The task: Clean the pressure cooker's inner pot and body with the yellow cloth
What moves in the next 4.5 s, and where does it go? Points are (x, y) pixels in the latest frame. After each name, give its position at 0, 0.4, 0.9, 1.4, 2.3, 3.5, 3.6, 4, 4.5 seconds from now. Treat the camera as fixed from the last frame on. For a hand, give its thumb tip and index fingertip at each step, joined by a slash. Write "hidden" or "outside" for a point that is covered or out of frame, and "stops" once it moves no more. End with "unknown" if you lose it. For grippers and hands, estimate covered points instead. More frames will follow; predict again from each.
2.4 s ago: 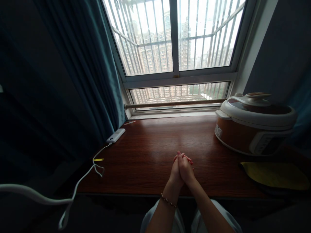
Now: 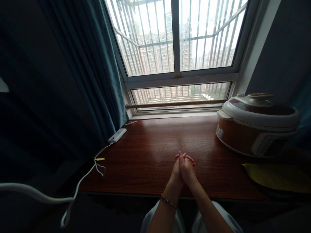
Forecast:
yellow cloth with dark trim: (278, 177) (278, 177) (225, 168) (182, 164) (174, 165) (179, 170) (179, 170) (179, 171) (175, 172)
left hand: (185, 154)/(190, 159) (192, 158)/(195, 158) (192, 159)/(194, 159) (191, 167)/(190, 166) (157, 162)/(155, 162) (182, 167)/(181, 156) (183, 169)/(180, 158) (179, 168)/(164, 157) (183, 161)/(170, 154)
right hand: (180, 153)/(177, 157) (209, 150)/(221, 150) (202, 156)/(201, 155) (195, 159)/(193, 159) (191, 166)/(196, 162) (186, 164)/(185, 156) (183, 167)/(185, 158) (180, 167)/(187, 158) (186, 157)/(191, 150)

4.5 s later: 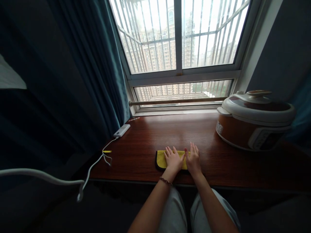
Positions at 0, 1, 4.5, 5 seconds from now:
yellow cloth with dark trim: (176, 161) hidden (131, 162) (131, 162)
orange and white pressure cooker: (254, 122) (254, 122) (160, 119) (129, 125)
right hand: (186, 149)/(191, 143) (193, 138)/(194, 135) (188, 99)/(187, 100) (158, 106)/(157, 108)

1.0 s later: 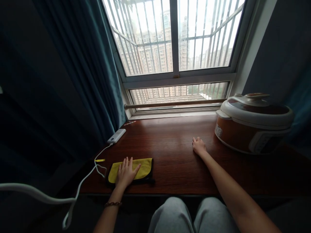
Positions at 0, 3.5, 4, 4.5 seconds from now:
orange and white pressure cooker: (253, 124) (158, 124) (125, 132) (126, 133)
right hand: (193, 142)/(193, 139) (187, 102)/(186, 103) (155, 110)/(154, 112) (179, 145)/(177, 147)

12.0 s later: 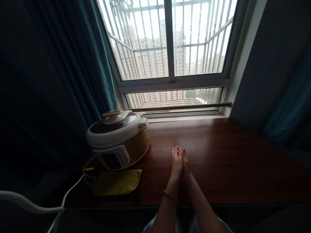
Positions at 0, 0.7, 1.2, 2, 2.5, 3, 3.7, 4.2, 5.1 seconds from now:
yellow cloth with dark trim: (118, 183) (119, 182) (147, 175) (166, 173) (174, 172) (175, 173) (177, 175) stops
left hand: (180, 150)/(177, 146) (156, 163)/(151, 167) (162, 163)/(162, 167) (158, 161)/(156, 162) (160, 159)/(160, 159) (162, 161)/(162, 163) (163, 161)/(163, 165) (167, 167)/(165, 169) (171, 169)/(165, 167)

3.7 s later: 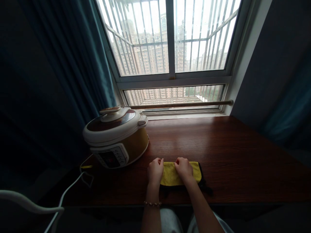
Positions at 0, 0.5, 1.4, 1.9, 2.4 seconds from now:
left hand: (163, 159)/(163, 163) (167, 165)/(165, 168) (171, 167)/(165, 165) (171, 168)/(165, 165) (171, 170)/(165, 166)
right hand: (176, 162)/(176, 165) (173, 164)/(176, 166) (175, 169)/(177, 166) stops

